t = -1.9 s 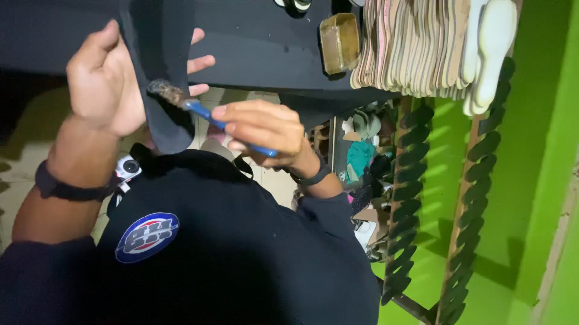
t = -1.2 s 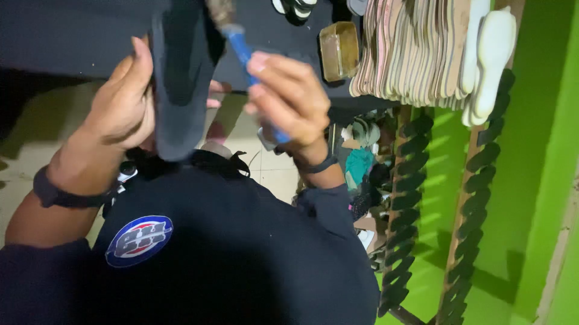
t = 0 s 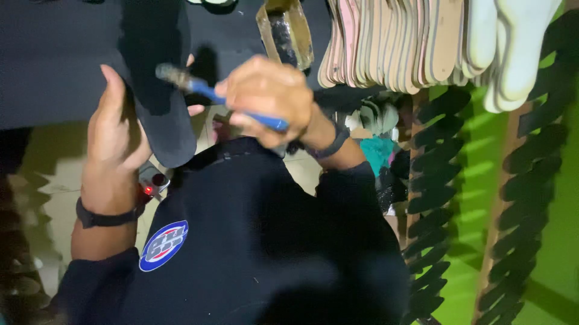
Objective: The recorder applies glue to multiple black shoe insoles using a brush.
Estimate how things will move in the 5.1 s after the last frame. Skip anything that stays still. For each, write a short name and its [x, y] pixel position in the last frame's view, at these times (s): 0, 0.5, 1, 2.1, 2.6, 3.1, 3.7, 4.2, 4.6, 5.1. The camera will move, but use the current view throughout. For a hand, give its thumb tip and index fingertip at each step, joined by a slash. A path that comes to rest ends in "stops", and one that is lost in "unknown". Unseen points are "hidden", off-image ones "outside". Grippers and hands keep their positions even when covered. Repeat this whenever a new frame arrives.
black insole: [156, 63] [169, 53] [153, 57] [26, 72] outside outside outside outside outside outside
blue-handled glue brush: [220, 97] [229, 99] [203, 112] [42, 113] outside outside outside outside outside outside
left hand: [100, 67]/[162, 48] [113, 53]/[178, 38] [91, 49]/[156, 21] outside/[66, 53] outside outside outside outside outside outside
right hand: [230, 119]/[232, 103] [225, 123]/[237, 111] [204, 140]/[216, 127] [66, 160]/[78, 140] outside outside outside outside outside outside

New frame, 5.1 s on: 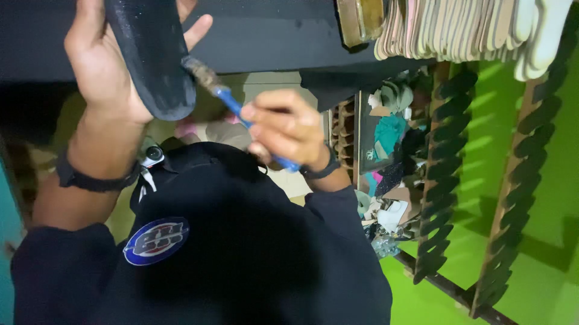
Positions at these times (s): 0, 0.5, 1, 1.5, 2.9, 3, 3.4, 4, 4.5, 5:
black insole: [148, 38] [166, 46] [141, 50] [154, 44] [274, 22] [279, 22] [305, 24] [337, 19] outside [369, 45]
blue-handled glue brush: [239, 111] [227, 103] [226, 106] [237, 128] [395, 69] [390, 83] [395, 93] [411, 18] [388, 15] hidden
left hand: outside [110, 21]/[171, 15] outside [91, 21]/[152, 12] unknown
right hand: [246, 140]/[254, 126] [229, 125]/[242, 117] [229, 130]/[238, 116] [243, 143]/[247, 129] [387, 92]/[403, 84] [385, 99]/[402, 92] [393, 103]/[405, 96] [405, 26]/[415, 17] [374, 51]/[390, 22] [381, 118]/[392, 107]

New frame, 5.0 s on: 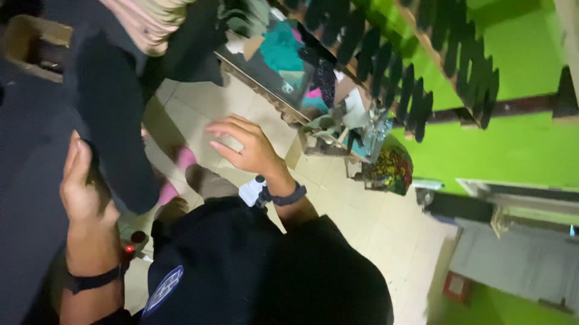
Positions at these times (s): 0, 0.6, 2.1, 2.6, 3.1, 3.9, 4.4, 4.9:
black insole: [110, 117] [240, 121] [497, 124] [538, 147] [573, 147] hidden hidden hidden
left hand: [80, 138]/[101, 112] [225, 125]/[235, 107] [496, 124]/[503, 119] [549, 146]/[548, 136] [573, 134]/[574, 133] [577, 131]/[570, 136] [372, 108]/[370, 111] [283, 198]/[276, 192]
right hand: [211, 145]/[206, 129] [301, 167]/[301, 158] [447, 169]/[464, 164] [498, 193]/[513, 183] [556, 167]/[572, 158] unknown

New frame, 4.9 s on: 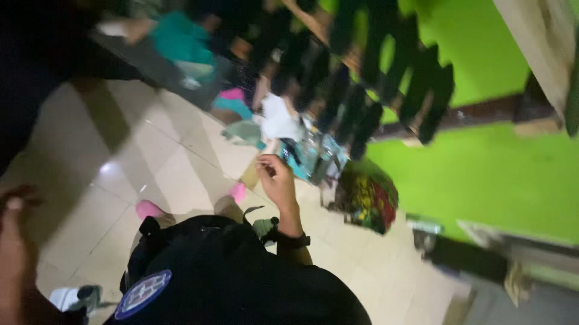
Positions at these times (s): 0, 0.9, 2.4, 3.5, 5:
left hand: [18, 199]/[33, 191] outside unknown
right hand: [258, 164]/[261, 158] outside unknown

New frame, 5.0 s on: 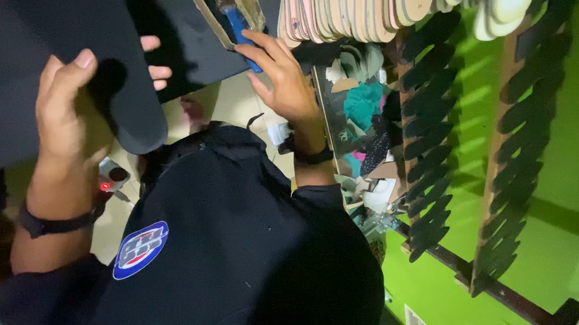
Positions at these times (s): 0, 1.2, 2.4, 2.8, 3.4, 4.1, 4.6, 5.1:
blue-handled glue brush: [237, 25] [273, 37] [154, 109] [209, 39] [215, 66] [204, 100] [165, 151] [147, 130]
black insole: [113, 59] [156, 59] [129, 56] [147, 69] [149, 83] [140, 83] [114, 87] [120, 89]
left hand: [88, 57]/[141, 57] [94, 42]/[179, 40] [65, 49]/[142, 29] [83, 62]/[172, 51] [90, 65]/[171, 56] [78, 60]/[152, 51] [44, 73]/[127, 45] [57, 63]/[148, 64]
right hand: [250, 82]/[238, 46] [299, 51]/[299, 38] [171, 130]/[162, 123] [218, 56]/[218, 39] [231, 81]/[227, 67] [214, 111]/[211, 102] [173, 169]/[169, 158] [164, 152]/[160, 151]

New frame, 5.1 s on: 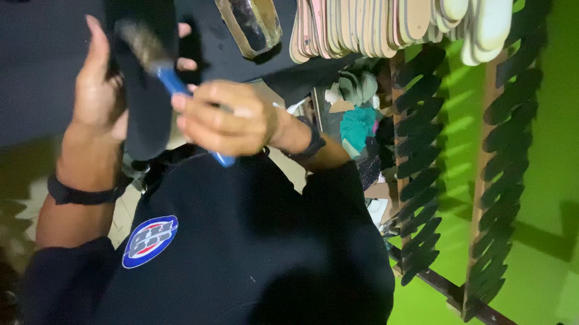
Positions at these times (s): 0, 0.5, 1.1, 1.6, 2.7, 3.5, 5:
blue-handled glue brush: [176, 88] [186, 65] [208, 81] [209, 124] [196, 153] [201, 138] [199, 144]
black insole: [145, 61] [154, 62] [141, 65] [137, 71] [119, 78] [119, 90] [108, 70]
left hand: [93, 24]/[175, 42] [101, 28]/[169, 22] [67, 29]/[155, 4] [59, 50]/[154, 13] [30, 67]/[132, 27] [30, 87]/[124, 32] [31, 48]/[114, 7]
right hand: [185, 120]/[184, 113] [198, 91]/[202, 80] [219, 115]/[224, 107] [220, 155]/[220, 145] [207, 177]/[203, 168] [216, 159]/[214, 153] [209, 172]/[210, 162]

